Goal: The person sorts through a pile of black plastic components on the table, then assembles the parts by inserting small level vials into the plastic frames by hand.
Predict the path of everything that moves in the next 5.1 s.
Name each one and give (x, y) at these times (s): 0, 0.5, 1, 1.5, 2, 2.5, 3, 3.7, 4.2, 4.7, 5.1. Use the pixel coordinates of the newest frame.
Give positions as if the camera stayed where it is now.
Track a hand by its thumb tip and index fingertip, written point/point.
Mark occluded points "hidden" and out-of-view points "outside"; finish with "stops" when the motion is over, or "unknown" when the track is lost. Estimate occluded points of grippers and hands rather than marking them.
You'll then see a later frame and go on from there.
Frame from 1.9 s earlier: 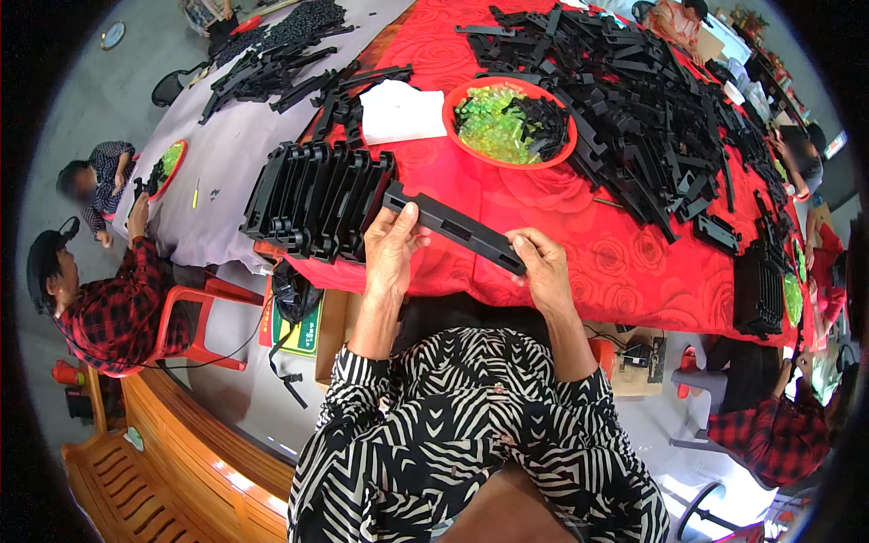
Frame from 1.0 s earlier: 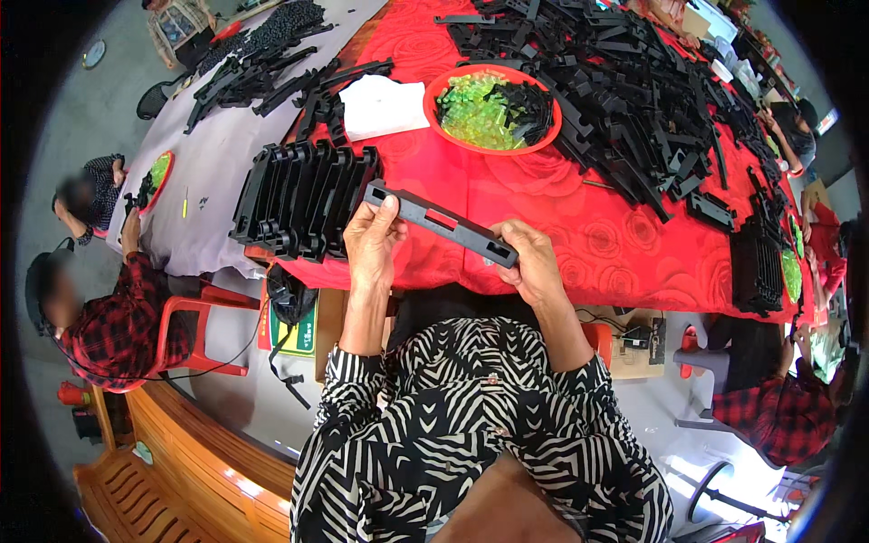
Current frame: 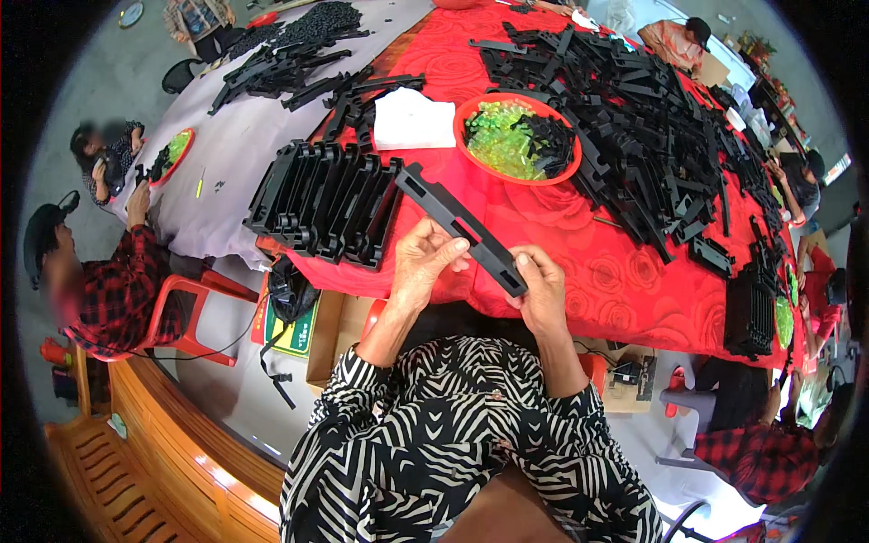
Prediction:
black plastic level frame: (462, 228) (464, 231) (451, 226) (451, 230) (474, 227) (465, 227) (458, 228) (453, 228) (463, 226) (465, 233) (479, 237)
green level vial: hidden hidden hidden hidden hidden hidden hidden hidden (457, 212) (459, 232) (474, 234)
left hand: (464, 240)/(457, 233) (450, 229)/(453, 243) (457, 238)/(458, 213) (443, 236)/(455, 207) (477, 248)/(485, 233) (452, 230)/(466, 233) (449, 235)/(453, 234) (439, 238)/(449, 236) (441, 237)/(457, 231) (444, 235)/(466, 237) (460, 239)/(475, 243)
right hand: (521, 255)/(509, 255) (518, 255)/(505, 260) (496, 277)/(502, 260) (530, 268)/(525, 247) (492, 280)/(507, 254) (544, 196)/(543, 190) (514, 162)/(517, 154) (514, 148)/(517, 145) (471, 207)/(471, 196) (466, 228)/(468, 217) (484, 237)/(484, 218)

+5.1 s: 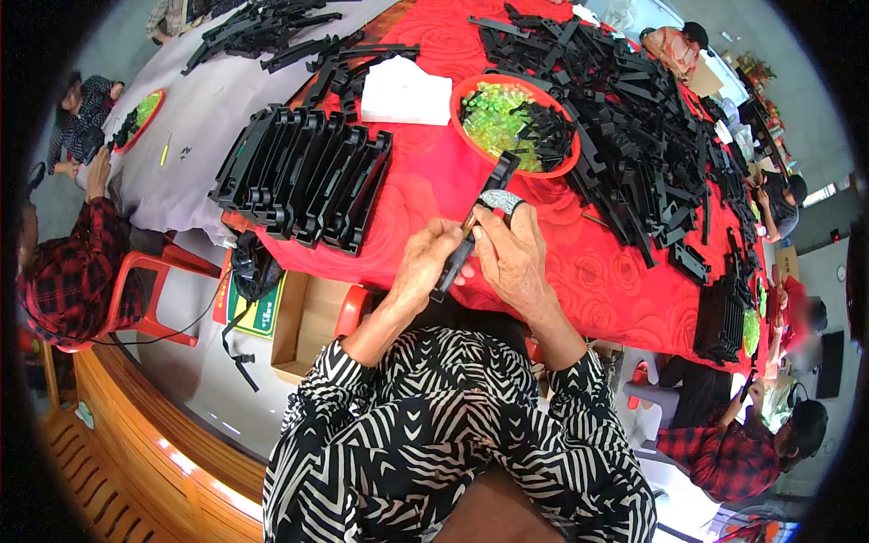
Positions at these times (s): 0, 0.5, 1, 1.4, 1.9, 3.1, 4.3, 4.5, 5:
black plastic level frame: (472, 228) (485, 232) (512, 269) (508, 276) (503, 277) (515, 281) (511, 287) (507, 287) (513, 301)
green level vial: (470, 225) (490, 250) (507, 272) (503, 279) hidden (504, 286) hidden hidden hidden
left hand: (451, 228)/(465, 233) (468, 246)/(466, 252) (493, 282)/(491, 283) (492, 283)/(492, 284) (494, 278)/(487, 291) (494, 288)/(491, 284) (493, 293)/(505, 267) (489, 287)/(494, 272) (493, 270)/(502, 278)
right hand: (480, 230)/(482, 209) (486, 257)/(490, 229) (582, 216)/(550, 206) (570, 222)/(541, 219) (552, 231)/(534, 228) (574, 237)/(553, 231) (548, 245)/(536, 241) (543, 242)/(530, 235) (561, 228)/(556, 224)

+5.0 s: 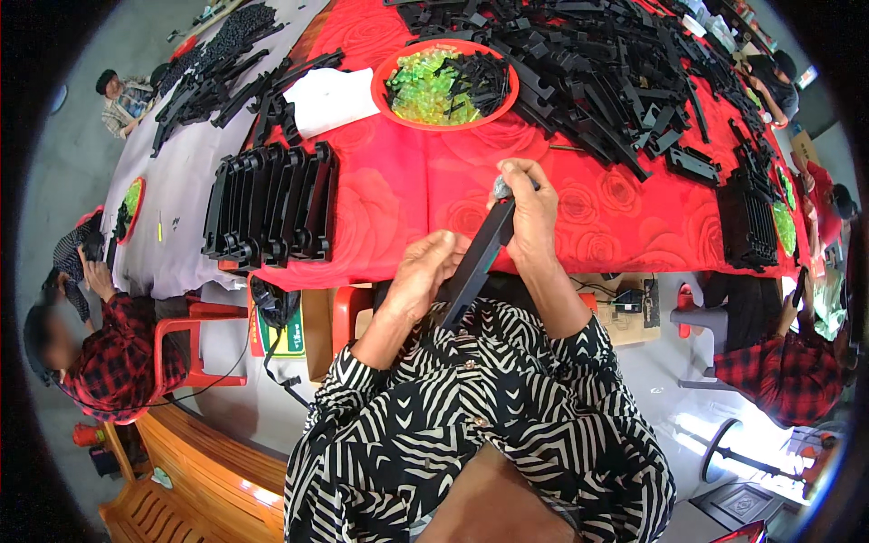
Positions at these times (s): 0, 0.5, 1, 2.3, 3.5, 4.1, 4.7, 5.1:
black plastic level frame: (481, 258) (473, 267) (476, 276) (475, 267) (476, 279) (477, 271) stops
green level vial: hidden (476, 274) (481, 276) (479, 256) (482, 279) (482, 264) (486, 251) (489, 264)
left hand: (451, 233)/(467, 238) (473, 255)/(470, 242) (471, 258)/(474, 239) (463, 248)/(471, 258) (471, 258)/(481, 249) (465, 248)/(473, 252) (462, 247)/(472, 245) (470, 250)/(479, 241)
right hand: (505, 167)/(501, 165) (467, 176)/(466, 189) (478, 177)/(469, 188) (468, 184)/(460, 200) (474, 185)/(468, 188) (480, 185)/(465, 198) (475, 192)/(461, 209) (504, 177)/(487, 187)

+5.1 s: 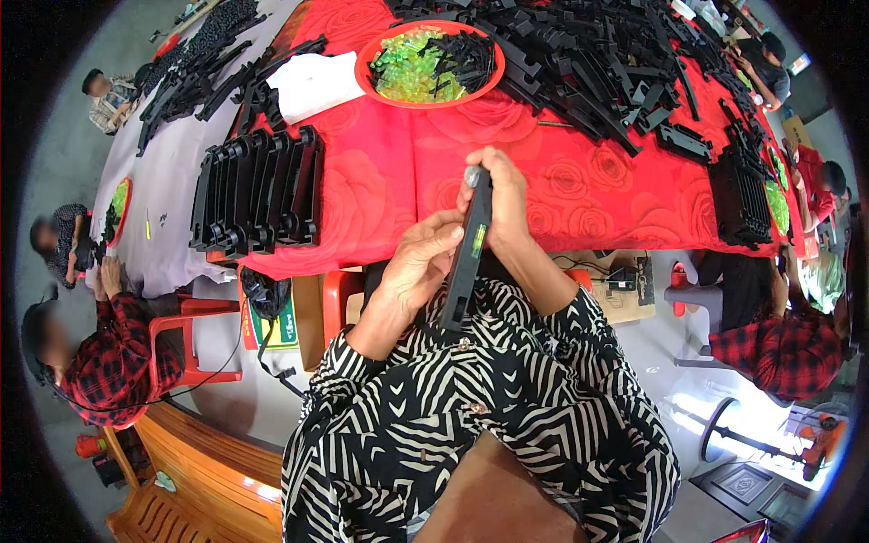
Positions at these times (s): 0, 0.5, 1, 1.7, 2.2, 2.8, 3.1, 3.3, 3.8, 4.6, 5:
black plastic level frame: (471, 244) (476, 254) (488, 235) (500, 234) (482, 252) (449, 209) (431, 202) (413, 199) (388, 183) (393, 176) (402, 175)
green level vial: (478, 240) (467, 271) (483, 247) (503, 248) hidden hidden hidden hidden (386, 183) (389, 177) (398, 177)
left hand: (457, 227)/(466, 217) (449, 259)/(456, 220) (478, 260)/(479, 217) (450, 230)/(474, 234) (458, 239)/(498, 269) (443, 216)/(454, 224) (427, 208)/(433, 219) (410, 205)/(419, 208) (390, 201)/(396, 179) (394, 188)/(400, 173) (402, 192)/(406, 185)
right hand: (489, 151)/(473, 162) (500, 251)/(497, 191) (520, 214)/(526, 178) (559, 146)/(520, 141) (533, 174)/(485, 174) (509, 137)/(492, 138) (485, 137)/(482, 138) (481, 91)/(482, 86) (477, 79)/(472, 72) stops

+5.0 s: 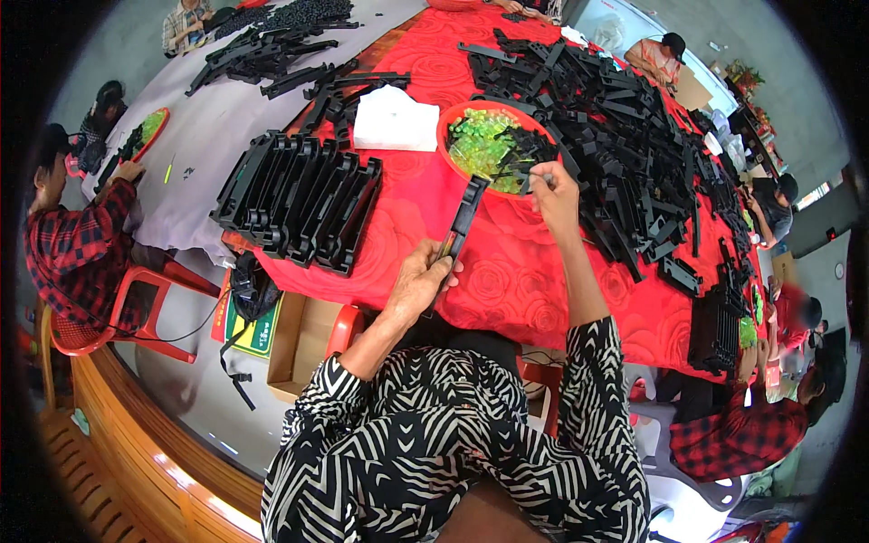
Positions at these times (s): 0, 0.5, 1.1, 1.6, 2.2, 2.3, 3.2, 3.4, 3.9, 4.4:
black plastic level frame: (452, 244) (452, 247) (470, 252) (474, 254) (474, 259) (471, 259) (477, 260) (477, 261) (472, 255) (475, 254)
green level vial: (448, 244) (450, 247) (467, 252) hidden hidden hidden (471, 264) (470, 267) hidden hidden
small black plastic clip: (540, 178) (480, 255) (501, 259) (472, 258) (471, 260) (467, 260) (474, 254) (477, 256) (468, 260) (467, 259)
left hand: (447, 259)/(452, 254) (466, 268)/(460, 255) (466, 274)/(473, 257) (463, 283)/(472, 266) (466, 285)/(475, 271) (465, 284)/(474, 272) (468, 279)/(474, 269) (468, 281)/(474, 270) (467, 276)/(473, 265) (466, 268)/(469, 268)
right hand: (535, 180)/(534, 173) (493, 245)/(491, 234) (517, 253)/(525, 243) (480, 249)/(482, 241) (481, 245)/(484, 236) (478, 247)/(481, 239) (485, 240)/(486, 232) (486, 244)/(486, 234) (479, 247)/(476, 237) (479, 249)/(476, 241)

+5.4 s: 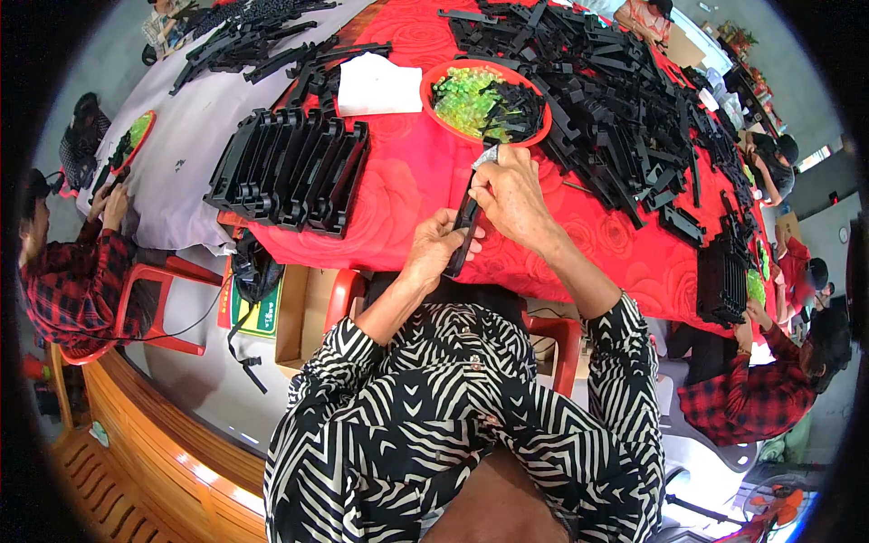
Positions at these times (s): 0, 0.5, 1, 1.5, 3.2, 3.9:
left hand: (466, 232)/(470, 221) (464, 227)/(469, 223) (458, 221)/(464, 227) (459, 216)/(462, 221) (470, 226)/(472, 232) (473, 238)/(472, 242)
right hand: (479, 190)/(484, 185) (472, 193)/(475, 184) (461, 197)/(462, 179) (464, 206)/(488, 173) (478, 213)/(500, 188) (481, 220)/(491, 203)

